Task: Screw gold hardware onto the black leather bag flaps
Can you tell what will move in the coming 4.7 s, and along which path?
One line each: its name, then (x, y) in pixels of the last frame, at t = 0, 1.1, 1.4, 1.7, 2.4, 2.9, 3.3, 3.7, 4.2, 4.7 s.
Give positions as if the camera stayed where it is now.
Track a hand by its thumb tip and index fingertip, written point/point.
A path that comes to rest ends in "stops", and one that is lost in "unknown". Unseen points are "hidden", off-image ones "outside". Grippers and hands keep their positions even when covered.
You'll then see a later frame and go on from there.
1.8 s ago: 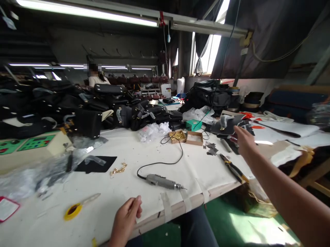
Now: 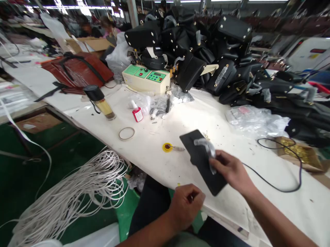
black leather flap with wrapped handle: (204, 161) (219, 185) stops
gold ring fitting: hidden hidden hidden (182, 162) (166, 166) hidden hidden hidden (167, 155) (167, 155)
left hand: (204, 195)/(203, 205) (194, 182)/(193, 189) (188, 179)/(188, 179) (180, 171)/(178, 160) (167, 167)/(168, 165) (170, 165)/(172, 164) (172, 165)/(174, 165) (173, 165)/(174, 165) (166, 158)/(168, 157) (166, 158)/(168, 156)
right hand: (210, 159)/(210, 157) (200, 137)/(197, 138) (200, 138)/(197, 137) (183, 161)/(182, 159) (179, 152)/(179, 146) (178, 151)/(177, 150) (177, 152)/(176, 151) (178, 152)/(176, 150) (181, 150)/(181, 150) (176, 154)/(177, 152)

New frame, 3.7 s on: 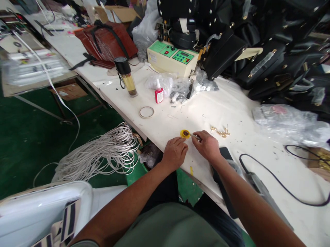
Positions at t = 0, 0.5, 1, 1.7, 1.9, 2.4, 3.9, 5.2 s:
gold ring fitting: hidden (183, 138) (184, 138) (184, 139) (184, 139) (184, 142) hidden (183, 146)
thin glue applicator tool: (195, 137) (197, 134) (199, 138) (198, 139) (199, 139) (203, 141) (231, 131) (196, 134)
left hand: (187, 149)/(188, 149) (182, 141)/(184, 140) (183, 140)/(184, 139) (183, 141)/(184, 139) (183, 142)/(185, 139) (183, 144)/(184, 144) (211, 124)/(211, 124) (181, 137)/(182, 136)
right hand: (194, 138)/(192, 136) (201, 135)/(200, 135) (196, 137)/(196, 137) (194, 138)/(194, 137) (194, 137)/(195, 139) (201, 139)/(199, 139) (235, 132)/(231, 134) (197, 132)/(196, 133)

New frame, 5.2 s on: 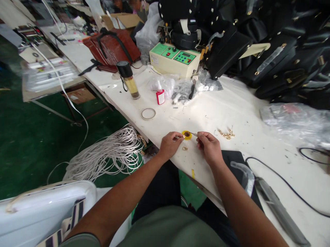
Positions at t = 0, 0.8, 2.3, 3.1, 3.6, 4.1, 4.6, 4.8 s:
gold ring fitting: (184, 137) (183, 134) (183, 134) (182, 135) (185, 142) (231, 196) outside outside
left hand: (182, 139)/(183, 137) (183, 136)/(183, 135) (182, 135)/(182, 135) (182, 135)/(181, 134) (185, 143)/(183, 141) (232, 201)/(223, 189) outside/(274, 245) outside/(270, 237)
right hand: (198, 133)/(198, 135) (195, 132)/(195, 131) (197, 132)/(197, 131) (197, 140)/(194, 138) (197, 139)/(198, 133) (238, 210)/(233, 198) outside outside

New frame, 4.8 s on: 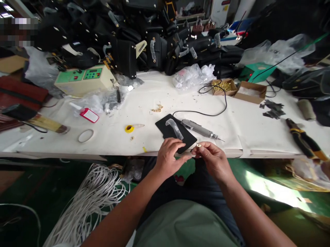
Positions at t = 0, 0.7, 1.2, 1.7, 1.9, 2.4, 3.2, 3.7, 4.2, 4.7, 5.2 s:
black leather flap with wrapped handle: (176, 133) (172, 140) (166, 142) (167, 140) (169, 139) (169, 140) (171, 131) (168, 135) (166, 147) (170, 159) (177, 170)
gold ring fitting: (199, 145) (186, 151) (175, 154) (165, 156) (167, 155) (169, 157) hidden hidden hidden hidden hidden
left hand: (189, 155)/(185, 146) (165, 162)/(162, 156) (168, 157)/(168, 159) (163, 162)/(165, 164) (164, 163)/(166, 164) (168, 165)/(169, 167) (166, 165)/(171, 157) (173, 167)/(171, 155) (177, 175)/(182, 157) (176, 164)/(165, 142) (177, 157)/(177, 149)
right hand: (200, 148)/(197, 147) (187, 153)/(187, 152) (174, 157)/(175, 155) (166, 158)/(167, 159) (170, 158)/(170, 159) (173, 159)/(170, 161) (170, 157)/(172, 160) (170, 175)/(174, 161) (186, 163)/(186, 162) (185, 166)/(186, 166) (184, 154)/(182, 153)

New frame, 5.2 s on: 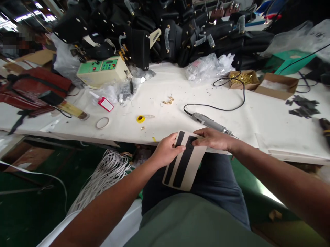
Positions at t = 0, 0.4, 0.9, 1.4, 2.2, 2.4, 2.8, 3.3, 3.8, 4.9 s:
black leather flap with wrapped handle: (184, 161) (180, 154) (183, 157) (185, 158) (184, 159) (184, 156) (184, 142) (185, 139) (183, 146) (182, 152)
left hand: (186, 148)/(187, 140) (181, 139)/(179, 126) (183, 140)/(182, 130) (186, 139)/(186, 134) (184, 135)/(186, 132) (184, 136)/(185, 132) (181, 139)/(182, 133) (182, 139)/(182, 133) (183, 138)/(183, 132) (185, 137)/(185, 133)
right hand: (193, 145)/(192, 145) (187, 134)/(188, 137) (187, 135)/(190, 137) (187, 136)/(189, 135) (237, 121)/(237, 122) (254, 114)/(253, 114) (274, 84)/(272, 85) (264, 82)/(267, 84) (261, 97)/(257, 99) (251, 105)/(251, 108)

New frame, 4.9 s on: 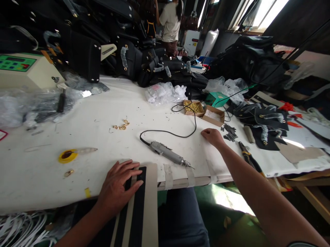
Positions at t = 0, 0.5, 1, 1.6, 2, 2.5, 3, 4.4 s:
black leather flap with wrapped handle: (135, 209) (134, 213) (134, 221) (138, 222) (138, 226) (138, 228) (139, 226) (140, 225)
grey electric screwdriver: (168, 154) (168, 154) (168, 154) (168, 154) (168, 154) (168, 154) (168, 154) (150, 156)
small screw: hidden hidden hidden (184, 141) (140, 179) (139, 179) (141, 180) hidden
right hand: (202, 133)/(202, 135) (202, 134)/(202, 135) (203, 133)/(203, 134) (184, 143)/(186, 144) (143, 179)/(143, 182) (143, 179)/(144, 180) (142, 179)/(146, 179) (126, 167)/(141, 170)

